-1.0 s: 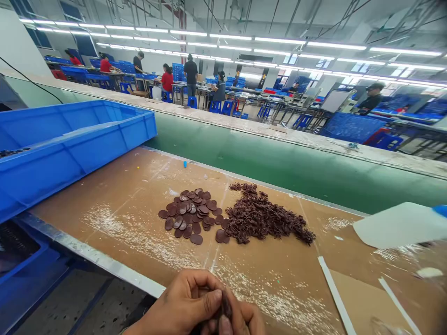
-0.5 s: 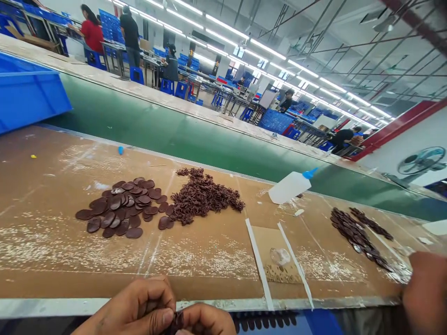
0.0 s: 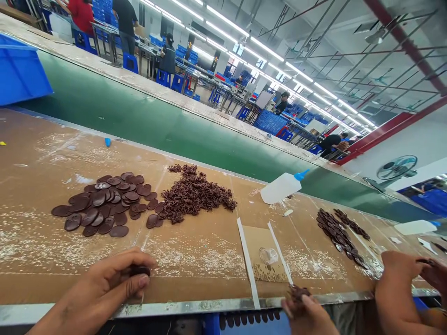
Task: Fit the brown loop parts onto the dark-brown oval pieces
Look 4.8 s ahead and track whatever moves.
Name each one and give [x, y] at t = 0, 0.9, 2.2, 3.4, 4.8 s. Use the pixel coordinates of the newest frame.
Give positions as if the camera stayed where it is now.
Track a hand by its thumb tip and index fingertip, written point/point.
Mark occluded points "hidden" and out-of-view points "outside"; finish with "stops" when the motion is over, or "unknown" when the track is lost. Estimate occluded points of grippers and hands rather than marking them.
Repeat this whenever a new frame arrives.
dark-brown oval pieces: [140, 272] [140, 266] [135, 269] [137, 273] [131, 275]
small bunch of brown loop parts: [299, 295] [284, 256] [288, 259] [301, 268] [281, 258]
right hand: [304, 288]/[304, 294] [285, 250]/[283, 255] [288, 252]/[287, 257] [303, 262]/[301, 274] [280, 255]/[282, 260]

